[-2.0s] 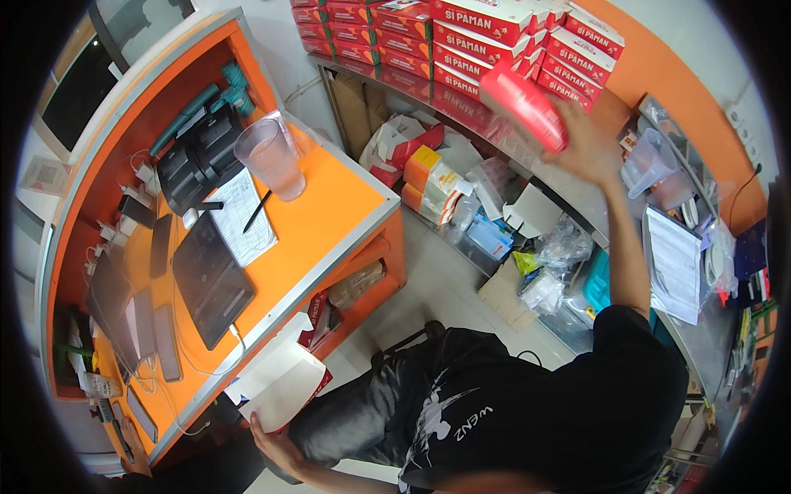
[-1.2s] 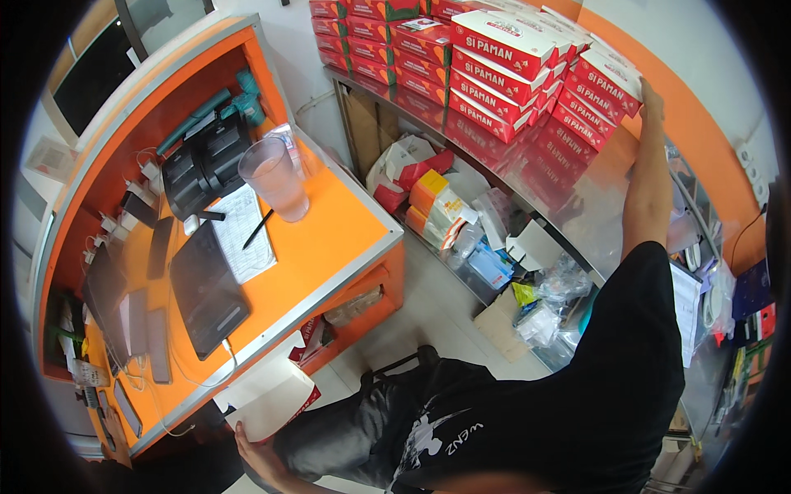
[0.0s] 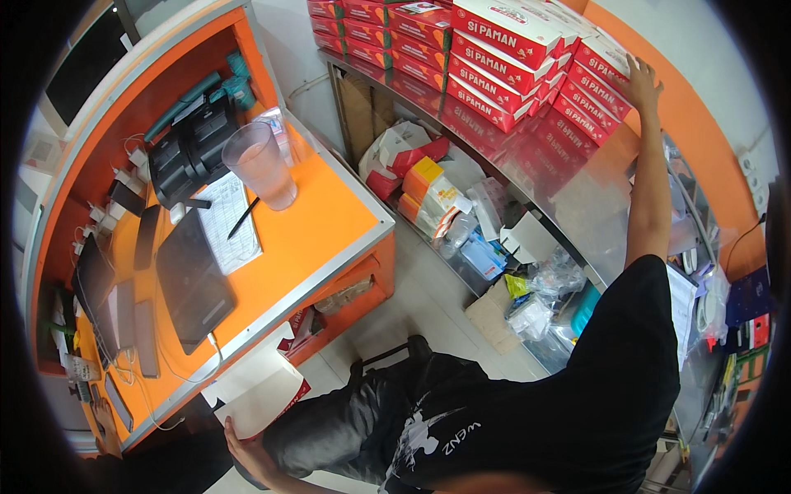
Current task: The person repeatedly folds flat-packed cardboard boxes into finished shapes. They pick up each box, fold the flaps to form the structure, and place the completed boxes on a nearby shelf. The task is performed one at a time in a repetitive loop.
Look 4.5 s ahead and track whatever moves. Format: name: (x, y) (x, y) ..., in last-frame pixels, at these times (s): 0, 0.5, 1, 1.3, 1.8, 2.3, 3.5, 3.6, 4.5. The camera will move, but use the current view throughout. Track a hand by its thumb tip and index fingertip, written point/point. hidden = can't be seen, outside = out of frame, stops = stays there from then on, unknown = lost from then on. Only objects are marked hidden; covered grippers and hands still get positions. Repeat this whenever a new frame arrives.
red and white folding food box: (257, 388) (258, 387) (258, 389) (259, 388) (259, 385) (252, 407) outside outside outside
left hand: (228, 427)/(230, 414) (226, 427)/(230, 413) (227, 428)/(230, 415) (226, 427)/(230, 413) (228, 424)/(230, 411) (241, 456)/(249, 435) outside outside outside
right hand: (614, 77)/(629, 54) (598, 99)/(596, 57) (597, 95)/(597, 58) (598, 93)/(594, 56) (596, 70)/(598, 37) (312, 459)/(273, 450) outside outside outside

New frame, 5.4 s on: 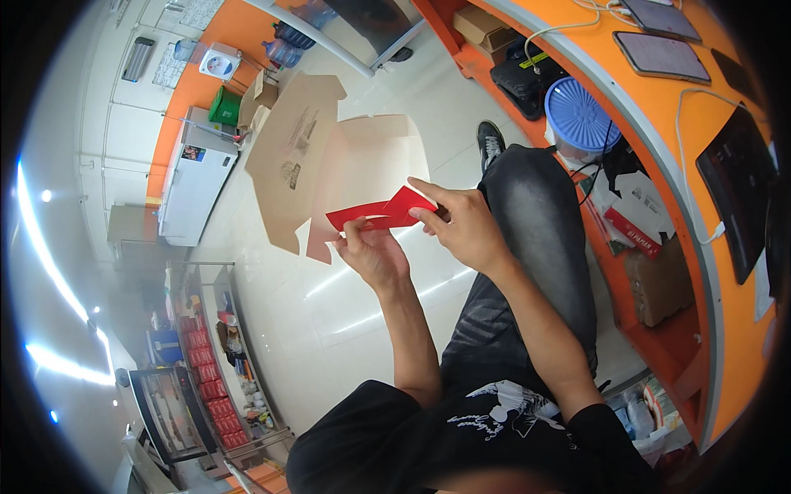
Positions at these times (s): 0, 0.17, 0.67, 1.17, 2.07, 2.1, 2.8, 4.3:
red and white folding food box: (352, 173) (357, 167) (379, 162) (395, 165) (434, 182) (434, 182) (428, 181) (533, 264)
left hand: (351, 217)/(355, 212) (366, 212)/(352, 201) (360, 207)/(368, 201) (387, 207)/(361, 189) (468, 224)/(394, 188) (466, 225)/(395, 188) (444, 212)/(378, 187) (481, 226)/(479, 210)
right hand: (415, 214)/(412, 179) (419, 210)/(412, 176) (415, 215)/(403, 190) (419, 215)/(408, 194) (440, 201)/(440, 187) (444, 198)/(444, 186) (422, 216)/(416, 196) (587, 226)/(598, 199)

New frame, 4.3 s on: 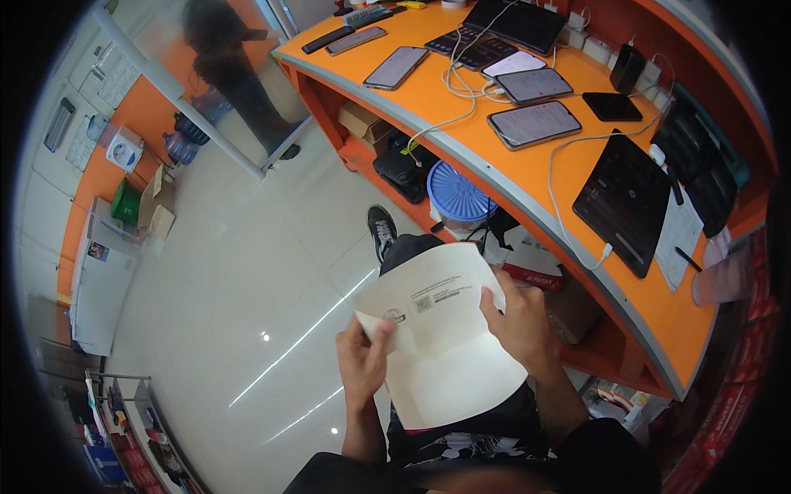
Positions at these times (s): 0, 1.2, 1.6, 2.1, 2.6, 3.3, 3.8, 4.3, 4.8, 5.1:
red and white folding food box: (445, 340) (434, 381) (452, 395) (446, 406) (454, 408) (460, 381) (454, 386) (455, 390) (447, 402) (447, 402)
left hand: (390, 321)/(384, 306) (382, 337)/(383, 305) (402, 347)/(421, 332) (442, 376)/(448, 360) (444, 384)/(450, 370) (410, 374)/(423, 350) (419, 410)/(422, 359) (434, 375)/(448, 337) (449, 355)/(451, 343) (448, 356)/(451, 343)
right hand: (484, 294)/(489, 268) (478, 343)/(469, 330) (486, 358)/(469, 325) (478, 381)/(456, 362) (473, 384)/(475, 372) (528, 355)/(508, 339) (518, 414)/(511, 394) (479, 385)/(487, 334) (461, 388)/(471, 342) (458, 390)/(475, 351)

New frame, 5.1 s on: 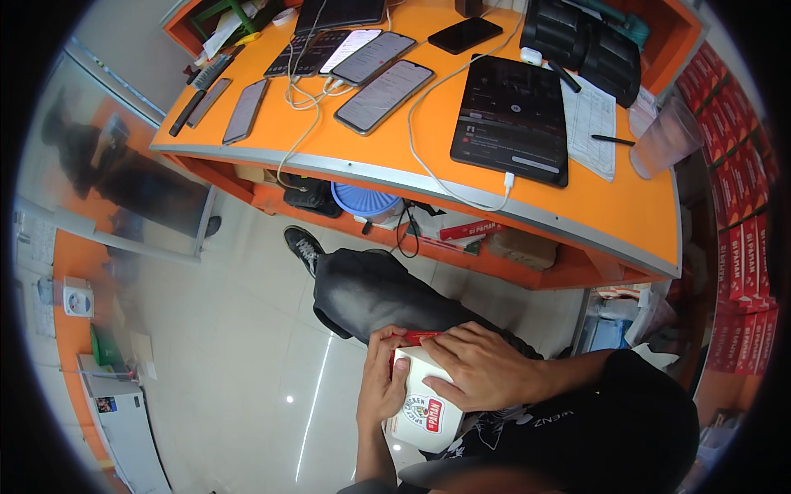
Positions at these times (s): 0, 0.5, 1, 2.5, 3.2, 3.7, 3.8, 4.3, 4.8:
red and white folding food box: (428, 395) (422, 386) (378, 372) (366, 371) (382, 373) (375, 371) (373, 370) (370, 375) (359, 354)
left hand: (406, 353)/(406, 339) (407, 356)/(398, 338) (324, 423)/(294, 384) (371, 405)/(321, 369) (364, 399)/(330, 370) (392, 398)/(341, 374) (397, 394)/(338, 375) (356, 395)/(317, 375) (336, 393)/(328, 374)
right hand: (428, 382)/(426, 339) (430, 365)/(418, 324) (408, 373)/(362, 351) (366, 406)/(358, 341) (420, 400)/(378, 343) (376, 398)/(355, 342) (373, 395)/(349, 343) (364, 380)/(345, 348) (379, 356)/(365, 306)

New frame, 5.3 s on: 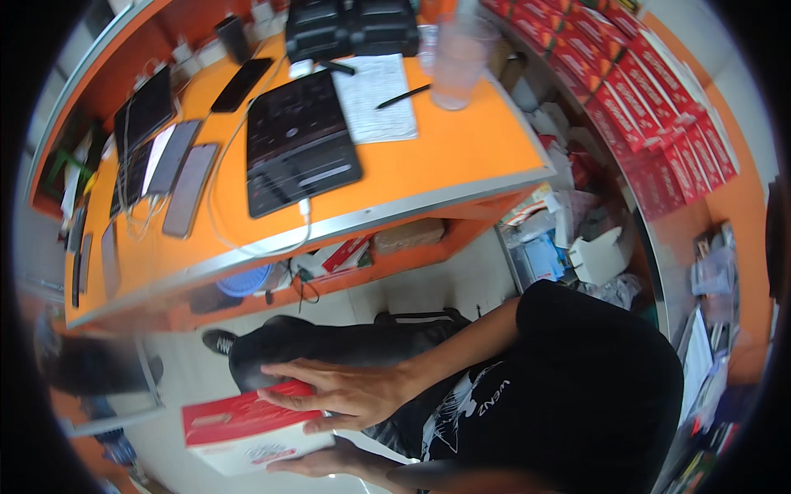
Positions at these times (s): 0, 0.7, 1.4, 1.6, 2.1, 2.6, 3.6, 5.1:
red and white folding food box: (257, 431) (707, 162) (673, 181) (673, 176) (675, 173) (674, 172) hidden hidden
red and white unfolded box blank: (342, 256) (342, 256) (342, 256) (342, 256) (342, 256) (342, 256) (330, 236) (311, 218)
left hand: (266, 471)/(255, 436) (432, 291)/(415, 253) (427, 289)/(415, 262) (428, 289)/(415, 263) (428, 290)/(416, 267) (422, 291)/(410, 271) (439, 287)/(428, 279) (406, 273)/(372, 262)
right hand: (312, 433)/(262, 385) (719, 201)/(714, 187) (678, 198)/(686, 200) (675, 200)/(689, 206) (675, 194)/(692, 207) (675, 195)/(692, 191) (354, 237)/(342, 231) (334, 212)/(327, 207)

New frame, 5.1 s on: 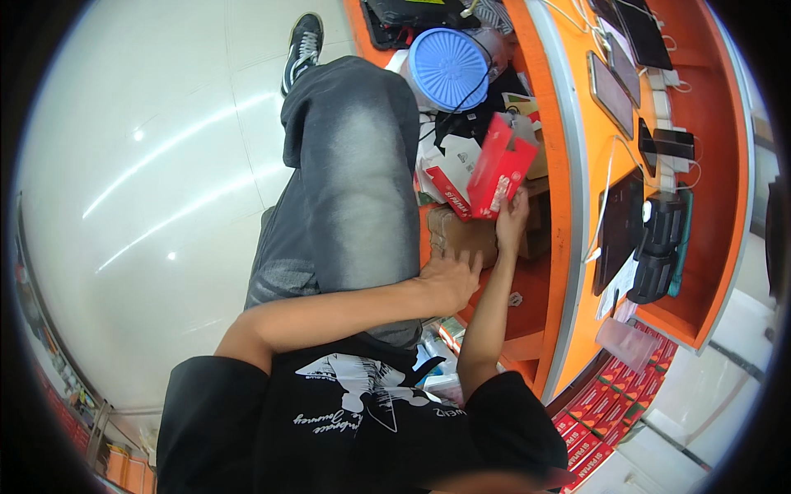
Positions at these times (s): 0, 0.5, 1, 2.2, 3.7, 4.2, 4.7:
red and white unfolded box blank: (499, 167) (464, 166) outside outside outside outside outside
left hand: (469, 293)/(475, 252) (376, 166)/(443, 176) (320, 22)/(319, 6) (369, 33)/outside (367, 57)/outside (318, 31)/outside (353, 41)/(341, 3)
right hand: (504, 193)/(508, 186) (468, 274)/(460, 268) (378, 249)/(375, 222) (387, 108)/(396, 75) (399, 113)/(444, 49) (392, 120)/(442, 48) (400, 125)/(421, 53)

